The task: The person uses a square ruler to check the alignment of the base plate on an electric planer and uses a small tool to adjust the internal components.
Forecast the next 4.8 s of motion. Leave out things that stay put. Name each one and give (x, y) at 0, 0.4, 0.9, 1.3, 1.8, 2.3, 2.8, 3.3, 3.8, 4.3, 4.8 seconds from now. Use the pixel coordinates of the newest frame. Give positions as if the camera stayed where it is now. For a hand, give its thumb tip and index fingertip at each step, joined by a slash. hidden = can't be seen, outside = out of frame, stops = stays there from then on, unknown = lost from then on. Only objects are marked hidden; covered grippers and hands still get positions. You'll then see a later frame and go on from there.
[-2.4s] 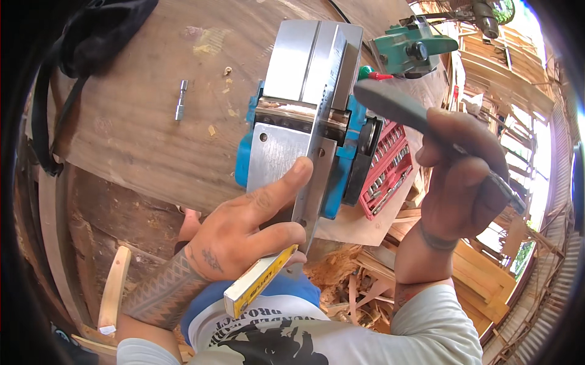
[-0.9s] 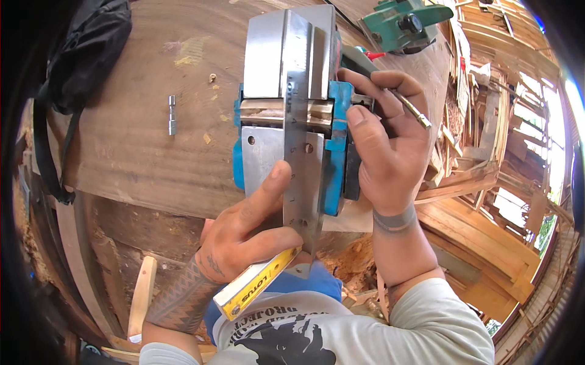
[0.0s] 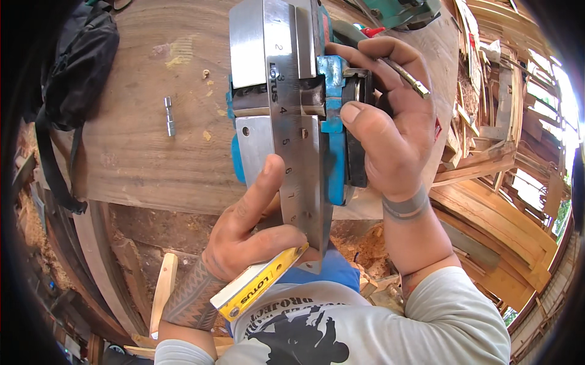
left hand: (297, 252)/(297, 173) (293, 254)/(299, 174) (289, 248)/(297, 178) (301, 253)/(311, 208) (305, 258)/(307, 242) (307, 255)/(307, 241) (303, 255)/(308, 201) (307, 259)/(316, 221) (302, 255)/(317, 219) (308, 254)/(314, 242) (303, 256)/(309, 200)
right hand: (355, 110)/(362, 41) (352, 108)/(353, 45) (340, 94)/(354, 50) (357, 103)/(362, 45) (356, 98)/(354, 45) (349, 99)/(342, 53) (352, 93)/(345, 45) (353, 91)/(336, 52) (356, 104)/(362, 46) (360, 111)/(361, 48) (354, 108)/(362, 47)

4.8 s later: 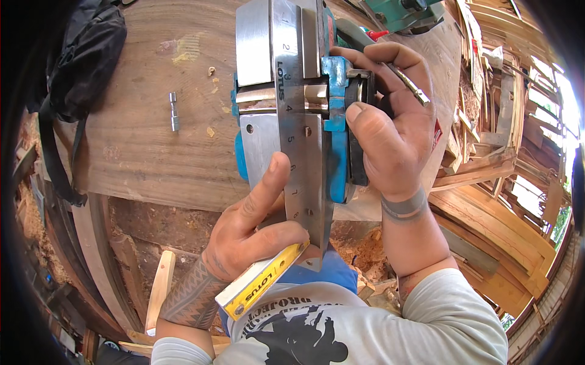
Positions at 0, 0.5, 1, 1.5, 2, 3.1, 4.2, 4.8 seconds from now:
steel try square with yellow handle: (292, 158) (291, 157) (292, 157) (293, 155) (292, 155) (303, 150) stops
ratchet wrench with gray handle: (384, 60) (384, 59) (385, 59) (385, 58) (385, 58) (427, 86) (400, 127) (384, 53)
left hand: (303, 254)/(312, 196) (300, 254)/(311, 194) (312, 252)/(311, 239) (309, 252)/(311, 238) (310, 251)/(308, 238) (314, 249)/(297, 233) stops
right hand: (357, 108)/(366, 49) (352, 100)/(364, 52) (352, 95)/(355, 46) (352, 94)/(344, 50) (354, 89)/(353, 47) (547, 213)/(459, 129) (505, 247)/(422, 165) (357, 86)/(367, 59)

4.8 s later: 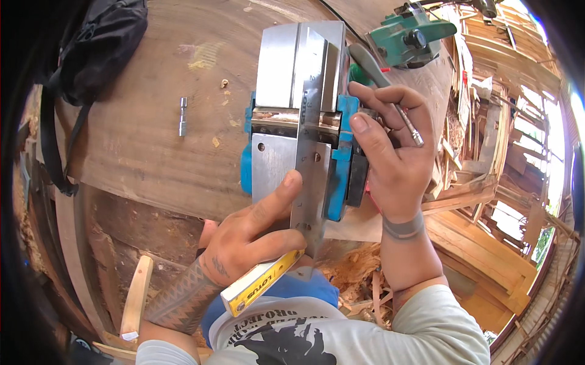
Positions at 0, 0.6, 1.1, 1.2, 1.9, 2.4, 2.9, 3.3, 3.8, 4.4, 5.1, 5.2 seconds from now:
steel try square with yellow handle: (303, 170) (291, 177) stops
left hand: (305, 260)/(294, 245) (302, 262)/(302, 251) (289, 263)/(306, 198) (297, 264)/(299, 228) (300, 262)/(299, 251) (299, 263)/(295, 250) (300, 262)/(297, 251) (298, 262)/(301, 249) (302, 261)/(302, 247) (303, 261)/(300, 248) (294, 262)/(311, 241) (294, 262)/(312, 240)
right hand: (361, 118)/(372, 95) (358, 138)/(373, 84) (357, 142)/(371, 83) (356, 141)/(371, 83) (355, 130)/(370, 83) (352, 118)/(369, 87) (364, 132)/(370, 87) (361, 129)/(369, 82) (360, 125)/(369, 83) (362, 125)/(369, 81) (358, 130)/(370, 83) (358, 131)/(370, 83)

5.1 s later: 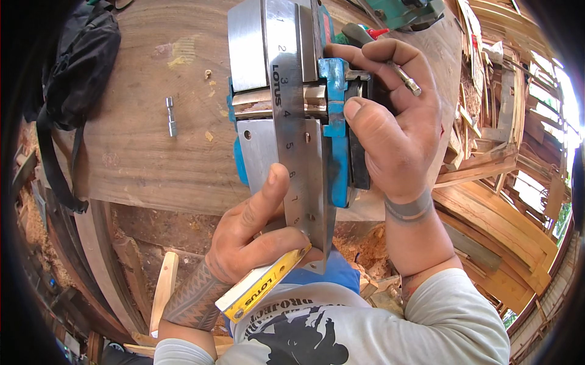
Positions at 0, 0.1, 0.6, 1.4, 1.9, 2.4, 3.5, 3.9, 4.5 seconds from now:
steel try square with yellow handle: (292, 163) (291, 164) (292, 164) (292, 164) (294, 165) (293, 164) (293, 161) (292, 159) (178, 191)
ratchet wrench with gray handle: (384, 57) (383, 58) (384, 58) (383, 56) (383, 57) (384, 57) (384, 56) (381, 55) (371, 59)
left hand: (304, 253)/(315, 233) (304, 253)/(317, 232) (304, 251)/(318, 227) (303, 251)/(320, 221) (301, 250)/(319, 215) (299, 249)/(318, 209) (304, 252)/(319, 230) (305, 256)/(315, 232) (184, 192)/(173, 175)

